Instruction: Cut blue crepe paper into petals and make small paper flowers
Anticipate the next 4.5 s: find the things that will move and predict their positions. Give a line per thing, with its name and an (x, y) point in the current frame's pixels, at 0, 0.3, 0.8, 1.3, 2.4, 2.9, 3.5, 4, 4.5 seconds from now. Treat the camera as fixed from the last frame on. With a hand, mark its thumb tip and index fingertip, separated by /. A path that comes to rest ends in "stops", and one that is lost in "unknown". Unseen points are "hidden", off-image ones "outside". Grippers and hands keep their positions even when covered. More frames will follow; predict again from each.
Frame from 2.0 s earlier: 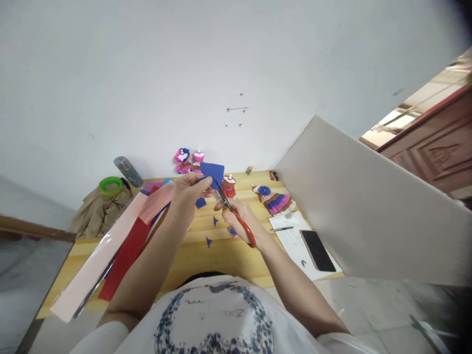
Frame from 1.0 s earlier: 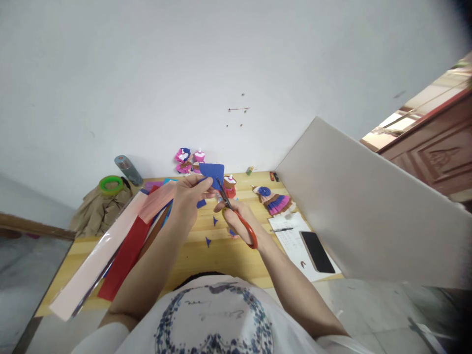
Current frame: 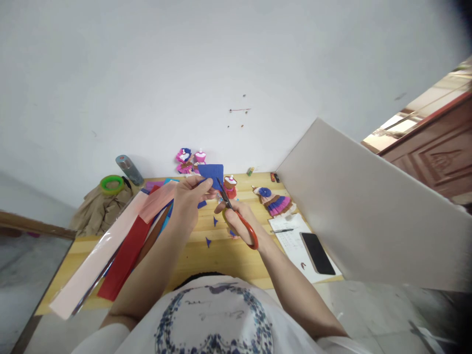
left hand: (217, 178)/(212, 185) (215, 179)/(210, 185) (215, 179)/(210, 185) (215, 180)/(210, 186) (214, 182)/(209, 186) (208, 181)/(210, 187) (217, 187)/(210, 189) (218, 188)/(212, 191) (220, 189)/(213, 192)
right hand: (220, 208)/(216, 217) (220, 209)/(217, 218) (220, 208)/(218, 219) (221, 208)/(219, 220) (221, 213)/(226, 223) (220, 209)/(222, 223) (217, 213)/(219, 225) (215, 215)/(214, 221) (218, 212)/(218, 222)

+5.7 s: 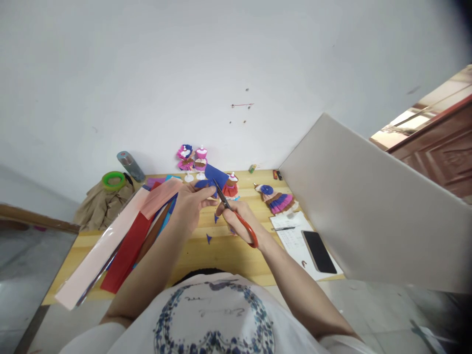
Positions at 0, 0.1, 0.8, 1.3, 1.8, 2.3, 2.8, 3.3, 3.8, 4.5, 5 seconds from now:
red and yellow handled scissors: (231, 208) (231, 209) (232, 209) (232, 209) (230, 209) (230, 209) (231, 209) (231, 209) (230, 209) (230, 212) (249, 206)
right hand: (218, 210)/(222, 221) (220, 210)/(224, 221) (221, 213)/(231, 222) (222, 213)/(231, 222) (218, 214)/(222, 220) (218, 213)/(224, 222) (217, 214)/(227, 222) (217, 215)/(225, 223) (218, 213)/(225, 223) (219, 218)/(223, 223) (234, 208)/(232, 205)

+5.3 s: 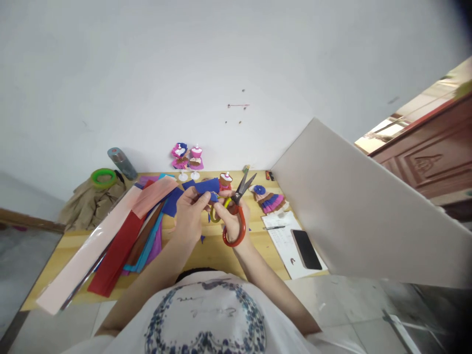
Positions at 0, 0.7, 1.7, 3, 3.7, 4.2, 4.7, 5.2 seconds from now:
red and yellow handled scissors: (235, 201) (230, 194) (245, 215) (246, 212) (245, 213) (248, 195) (241, 189) (233, 183)
left hand: (214, 192)/(210, 191) (213, 200)/(210, 200) (218, 196)/(219, 194) (218, 197)/(219, 197) (217, 199)/(217, 198) (213, 190)/(211, 188) (217, 192)/(214, 188) (205, 192)/(204, 180)
right hand: (213, 203)/(221, 195) (209, 197)/(213, 188) (232, 225)/(233, 222) (229, 225)/(240, 222) (230, 226)/(245, 226) (226, 208)/(232, 198) (217, 193)/(223, 180) (211, 196)/(213, 181)

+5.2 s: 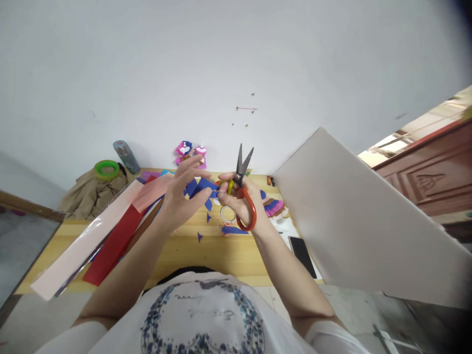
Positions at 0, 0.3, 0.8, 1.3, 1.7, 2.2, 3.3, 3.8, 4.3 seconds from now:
red and yellow handled scissors: (238, 184) (238, 182) (233, 183) (237, 184) (228, 204) (230, 207) (225, 209) stops
blue crepe paper piece: (206, 187) (202, 193) (199, 192) (207, 191) (219, 194) (221, 198) (215, 201) stops
left hand: (211, 191)/(211, 178) (213, 195)/(215, 197) (214, 194)/(215, 197) (212, 181)/(210, 183) (223, 184)/(220, 185) (228, 186)/(225, 189) (218, 190)/(218, 193) stops
right hand: (216, 195)/(219, 180) (217, 193)/(217, 179) (214, 195)/(212, 180) (227, 186)/(221, 180) (221, 204)/(218, 212) (220, 207)/(220, 215) (214, 207)/(216, 212) (215, 207)/(217, 214) (214, 207)/(211, 206)

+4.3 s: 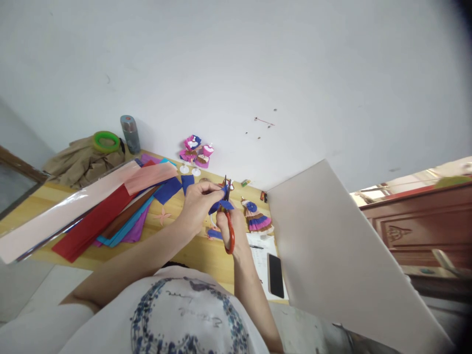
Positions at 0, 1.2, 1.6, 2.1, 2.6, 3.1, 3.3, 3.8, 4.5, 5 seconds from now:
red and yellow handled scissors: (226, 213) (225, 214) (225, 213) (224, 214) (229, 212) (247, 205) (242, 203) (248, 205) (245, 210) (244, 210)
blue crepe paper piece: (220, 205) (219, 204) (218, 204) (217, 205) (218, 202) (213, 195) (213, 198) (219, 194) (214, 196) (215, 191)
left hand: (226, 193)/(225, 196) (224, 193)/(223, 196) (224, 193)/(223, 196) (223, 193)/(221, 195) (224, 190)/(221, 195) (220, 191)/(222, 197) (221, 196)/(224, 203) (221, 198)/(228, 185) (227, 208)/(220, 206) (225, 200)/(221, 200)
right hand: (216, 208)/(211, 207) (215, 208)/(215, 215) (215, 208)/(215, 215) (214, 208)/(215, 216) (230, 207)/(214, 214) (231, 202)/(230, 196) (223, 202)/(225, 196) (232, 200)/(233, 206) (228, 204)/(228, 206) (228, 204)/(227, 206)

